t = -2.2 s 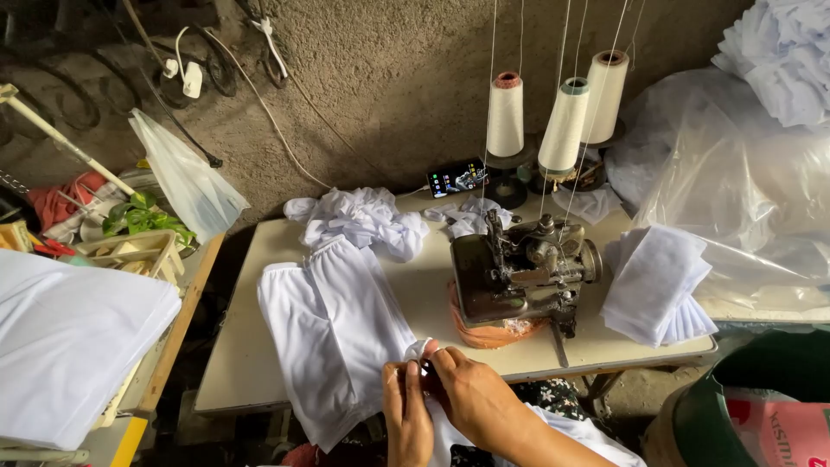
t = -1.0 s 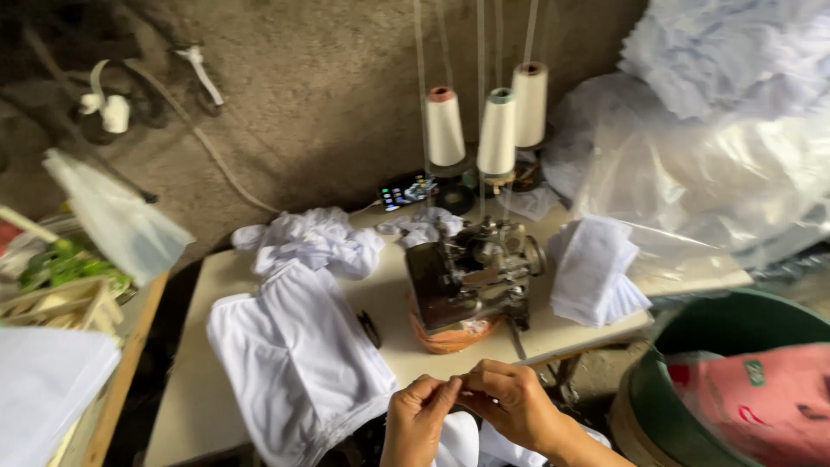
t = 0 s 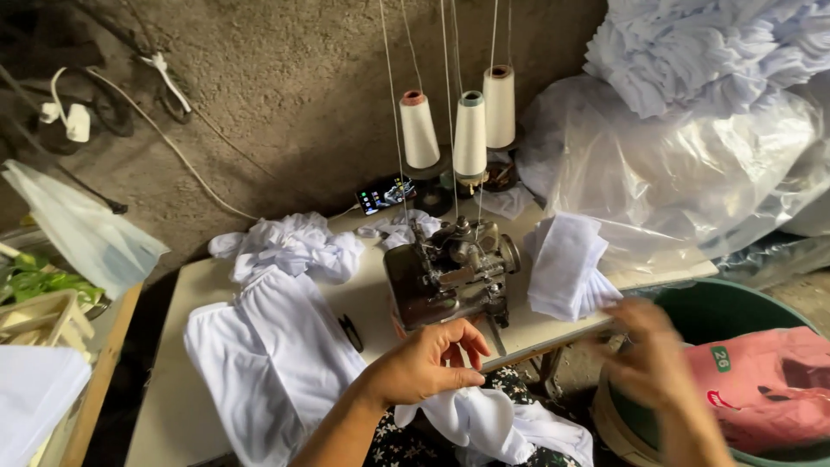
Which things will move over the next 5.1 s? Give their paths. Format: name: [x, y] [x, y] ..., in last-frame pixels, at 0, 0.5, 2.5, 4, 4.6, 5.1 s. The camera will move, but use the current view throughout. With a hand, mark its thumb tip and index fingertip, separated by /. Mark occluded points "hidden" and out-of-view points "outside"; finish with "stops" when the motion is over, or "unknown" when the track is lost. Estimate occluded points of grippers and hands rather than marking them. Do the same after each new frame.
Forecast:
small white cuffed pants: [486, 422] [451, 441] [385, 447] [532, 442] [442, 409] [396, 409]
left hand: [483, 381]/[487, 359] [414, 410]/[408, 385] unknown
right hand: [598, 352]/[597, 311] [444, 432]/[460, 407] [444, 407]/[468, 407] [559, 434]/[546, 424] [530, 440]/[513, 418] [429, 386]/[425, 371]

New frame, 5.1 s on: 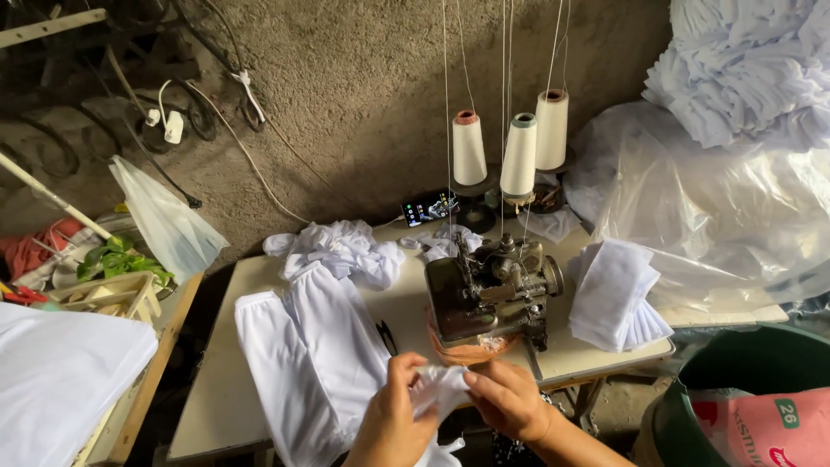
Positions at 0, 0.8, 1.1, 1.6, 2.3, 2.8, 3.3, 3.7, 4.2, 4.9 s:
small white cuffed pants: [438, 405] [457, 408] [477, 381] [467, 397] [454, 387] [444, 396] [420, 399] [421, 403] [404, 391] [405, 384]
left hand: [437, 409]/[424, 370] [404, 370]/[405, 365] [434, 399]/[426, 385] [489, 338]/[482, 322] [466, 318]/[460, 321] [461, 345]/[456, 337] [438, 357]/[434, 332] [444, 362]/[434, 341] [405, 333]/[401, 327] [368, 332]/[367, 325]
right hand: [471, 386]/[470, 371] [503, 386]/[493, 360] [506, 313]/[502, 315] [492, 322]/[482, 324] [478, 326]/[485, 320] [496, 336]/[504, 333] [455, 421]/[451, 414] [442, 350]/[440, 351] [439, 403]/[435, 397] [458, 394]/[456, 395]

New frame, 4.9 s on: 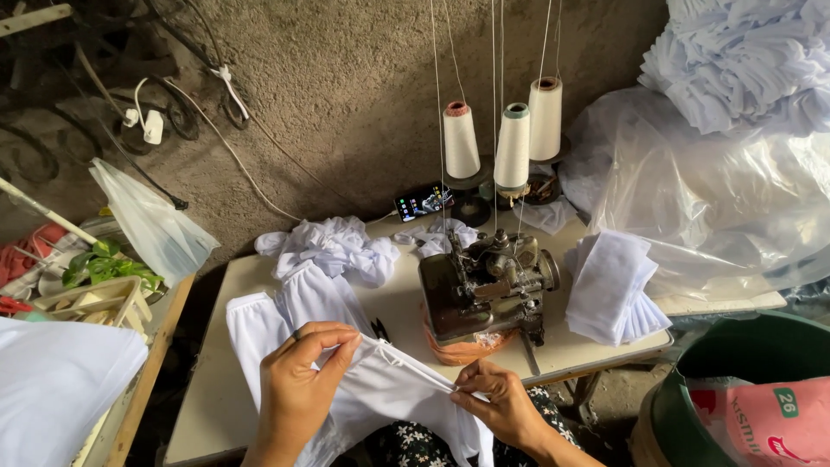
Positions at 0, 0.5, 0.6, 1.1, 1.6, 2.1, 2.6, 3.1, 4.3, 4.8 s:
small white cuffed pants: [396, 392] [416, 397] [416, 392] [453, 366] [475, 381] [481, 379] [482, 379] [477, 373] [462, 352] [461, 341]
left hand: [354, 343]/[353, 335] [381, 346]/[379, 340] [388, 338]/[385, 330] [464, 309]/[461, 302] [463, 339]/[466, 310] [464, 331]/[470, 305] [471, 326]/[474, 301] [478, 325]/[475, 308] [470, 324]/[454, 299] [477, 311]/[426, 267]
right hand: [452, 398]/[450, 399] [458, 391]/[470, 394] [460, 391]/[473, 391] [473, 442]/[474, 446] [502, 439]/[496, 440] [510, 426]/[506, 425] [509, 426]/[506, 429] [498, 415]/[495, 414] [484, 341]/[490, 341] [490, 370]/[496, 348]

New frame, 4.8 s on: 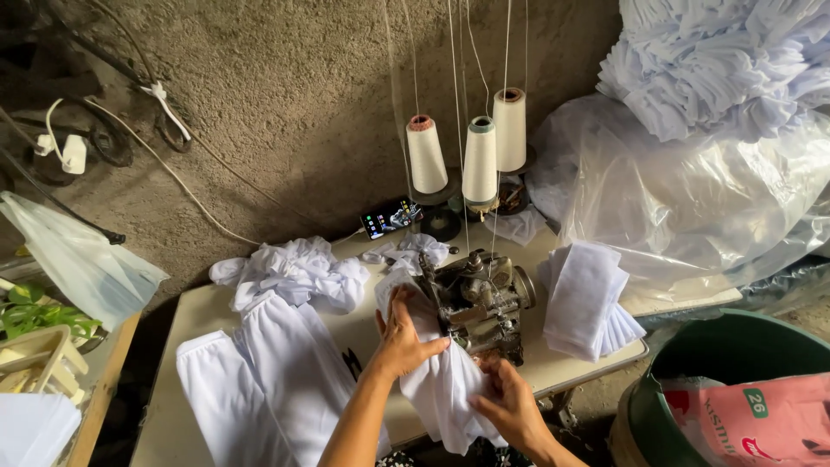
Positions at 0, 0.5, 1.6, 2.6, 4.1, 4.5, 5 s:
left hand: [454, 342]/[397, 295] [358, 397]/[361, 371] [458, 455]/[459, 459] [491, 463]/[491, 463] [402, 373]/[410, 391] [399, 384]/[404, 394] [437, 393]/[382, 389]
right hand: [471, 402]/[476, 378] [532, 415]/[532, 397] [486, 438]/[493, 437] [511, 440]/[519, 439] [539, 428]/[546, 421] [552, 423]/[553, 427] [578, 389]/[578, 392]

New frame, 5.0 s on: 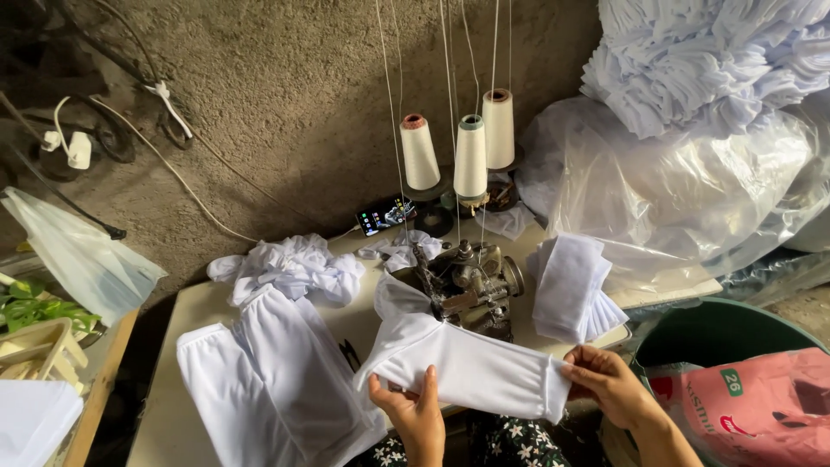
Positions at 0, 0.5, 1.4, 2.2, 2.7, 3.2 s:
small white cuffed pants: [441, 357] [425, 361] [428, 358] [421, 341] [406, 312] [394, 291]
left hand: [430, 372]/[378, 371] [386, 345]/[349, 328] [443, 347]/[439, 329] [413, 307]/[404, 291] [385, 267]/[380, 270] [369, 243]/[361, 245]
right hand: [564, 368]/[564, 371] [514, 431]/[514, 431] [461, 423]/[461, 419] [453, 369]/[452, 367] [444, 348]/[435, 337] [440, 342]/[436, 325]

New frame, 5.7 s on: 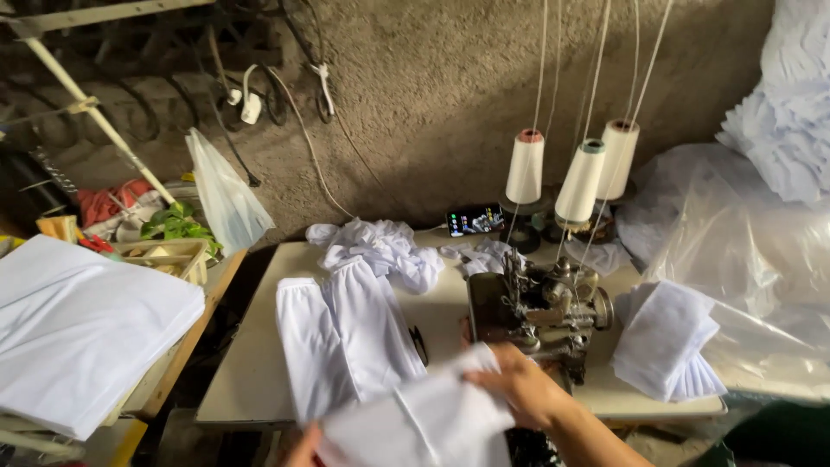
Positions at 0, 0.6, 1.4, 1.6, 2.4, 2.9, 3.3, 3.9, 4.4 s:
small white cuffed pants: [415, 422] [338, 345] stops
small white pants: [409, 261] [409, 261] [409, 261] [409, 257] [458, 291] [513, 408] [513, 441] [502, 459] [521, 441]
left hand: [326, 440]/[319, 422] [280, 386]/[282, 387] [416, 282]/[420, 278] [424, 264]/[430, 256] [431, 237]/[434, 234] [439, 354]/[433, 365] [453, 354]/[447, 369] [510, 442]/[507, 431] [463, 404]/[466, 405]
right hand: [465, 374]/[465, 387] [394, 364]/[393, 354] unknown

